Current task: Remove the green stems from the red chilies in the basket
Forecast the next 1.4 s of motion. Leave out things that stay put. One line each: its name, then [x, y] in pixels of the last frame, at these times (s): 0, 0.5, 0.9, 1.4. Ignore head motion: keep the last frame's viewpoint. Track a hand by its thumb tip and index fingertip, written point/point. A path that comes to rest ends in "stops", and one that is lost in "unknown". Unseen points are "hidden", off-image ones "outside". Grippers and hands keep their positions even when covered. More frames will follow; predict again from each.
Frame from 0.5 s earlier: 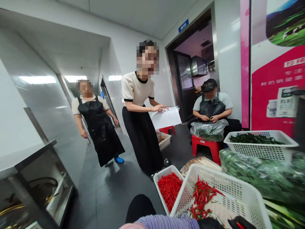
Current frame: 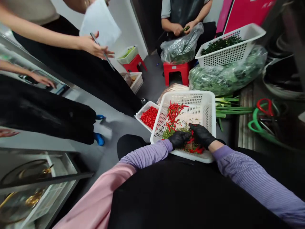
handful of red chilies: [193, 133] [198, 126] [202, 120] [196, 119]
left hand: [187, 135]/[187, 137] [175, 129]/[176, 127] [178, 123]/[177, 123] unknown

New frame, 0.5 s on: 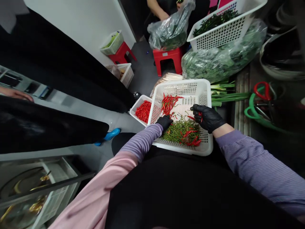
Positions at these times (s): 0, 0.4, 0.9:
handful of red chilies: [194, 121] [198, 114] [192, 113]
left hand: [171, 123]/[172, 121] [173, 117]/[173, 117] unknown

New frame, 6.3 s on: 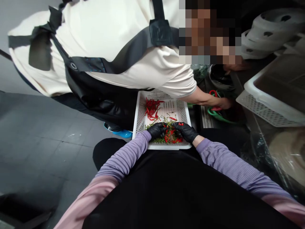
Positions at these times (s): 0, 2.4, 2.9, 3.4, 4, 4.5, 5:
handful of red chilies: [181, 125] [174, 127] [173, 129] [174, 121] [179, 122] [174, 123] [180, 122]
left hand: [170, 128]/[168, 129] [151, 120]/[152, 121] [170, 136]/[172, 137] [159, 117]/[158, 117] [159, 127]/[158, 128] [163, 119]/[162, 122] [162, 128]/[163, 126]
right hand: [172, 125]/[175, 127] [170, 122]/[170, 122] [163, 127]/[164, 127] [169, 119]/[172, 118] [172, 117]/[174, 119] [166, 121]/[170, 123] [171, 116]/[175, 117]

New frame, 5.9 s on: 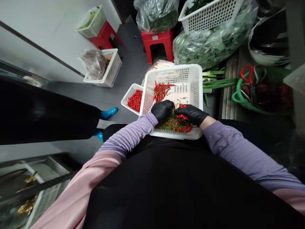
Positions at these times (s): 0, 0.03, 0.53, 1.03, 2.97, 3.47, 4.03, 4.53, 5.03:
handful of red chilies: [182, 113] [182, 112] [183, 107] [183, 108] hidden hidden [185, 103] [179, 109] [181, 107]
left hand: [173, 108]/[172, 109] [171, 109]/[171, 108] [163, 98]/[157, 93] [169, 101]/[167, 98] [174, 101]/[173, 103] unknown
right hand: [173, 112]/[177, 112] [174, 111]/[178, 110] [177, 99]/[181, 102] [175, 101]/[179, 104] unknown

